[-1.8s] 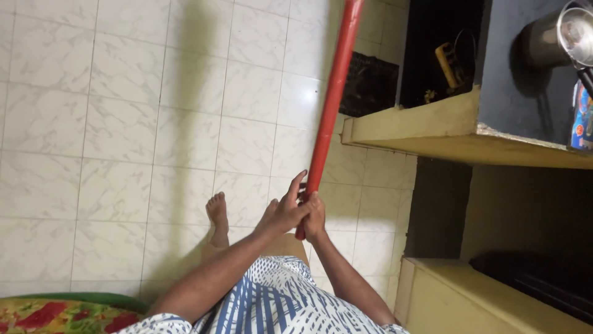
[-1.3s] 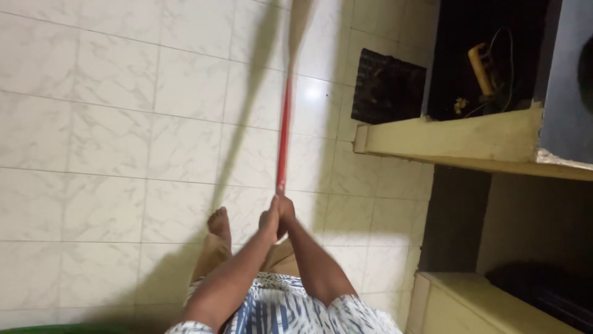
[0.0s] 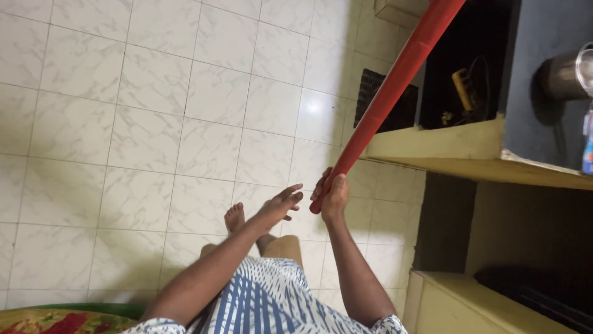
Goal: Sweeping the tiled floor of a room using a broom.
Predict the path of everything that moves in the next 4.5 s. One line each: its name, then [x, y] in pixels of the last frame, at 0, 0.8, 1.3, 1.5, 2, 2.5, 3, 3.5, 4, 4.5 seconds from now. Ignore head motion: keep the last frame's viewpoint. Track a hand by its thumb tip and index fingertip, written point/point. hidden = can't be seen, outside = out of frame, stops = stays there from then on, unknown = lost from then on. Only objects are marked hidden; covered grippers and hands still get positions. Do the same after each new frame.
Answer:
grass broom with red handle: [428, 32] [371, 17] [190, 118] [118, 208] [207, 165] [83, 151] [215, 113] [114, 127] [238, 132] [132, 45]
left hand: [301, 194]/[301, 186] [295, 183]/[294, 186] [258, 203]/[261, 207] [215, 224]/[219, 225] [289, 195]/[296, 205] [199, 194]/[188, 196] [252, 181]/[250, 185] [203, 199]/[208, 201] [306, 177]/[314, 185] [217, 120]/[217, 123]
right hand: [345, 175]/[325, 175] [360, 182]/[346, 184] [266, 234]/[265, 228] [213, 248]/[214, 245] [272, 210]/[278, 221] [184, 206]/[186, 200] [232, 183]/[226, 186] [198, 208]/[199, 202] [293, 174]/[290, 182] [218, 125]/[216, 115]

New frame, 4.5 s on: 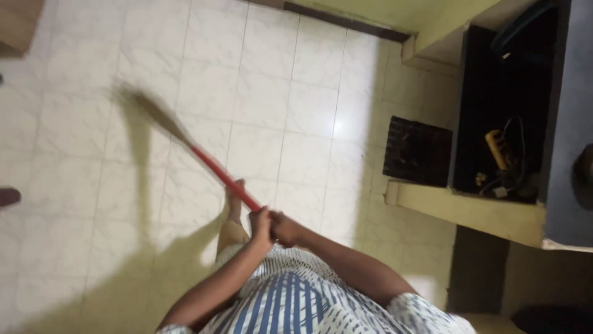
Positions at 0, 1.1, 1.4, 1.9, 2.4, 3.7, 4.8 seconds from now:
grass broom with red handle: [197, 152] [177, 84] [282, 78] [328, 100] [291, 212] [431, 180] [407, 107]
left hand: [266, 206]/[265, 207] [229, 135]/[219, 136] [286, 141]/[286, 134] [322, 211]/[319, 200] [353, 251]/[354, 252] [402, 271]/[388, 250] [372, 188]/[359, 183]
right hand: [271, 223]/[267, 207] [225, 143]/[225, 146] [283, 143]/[278, 146] [312, 218]/[310, 215] [363, 262]/[362, 256] [470, 245]/[473, 246] [408, 199]/[410, 199]

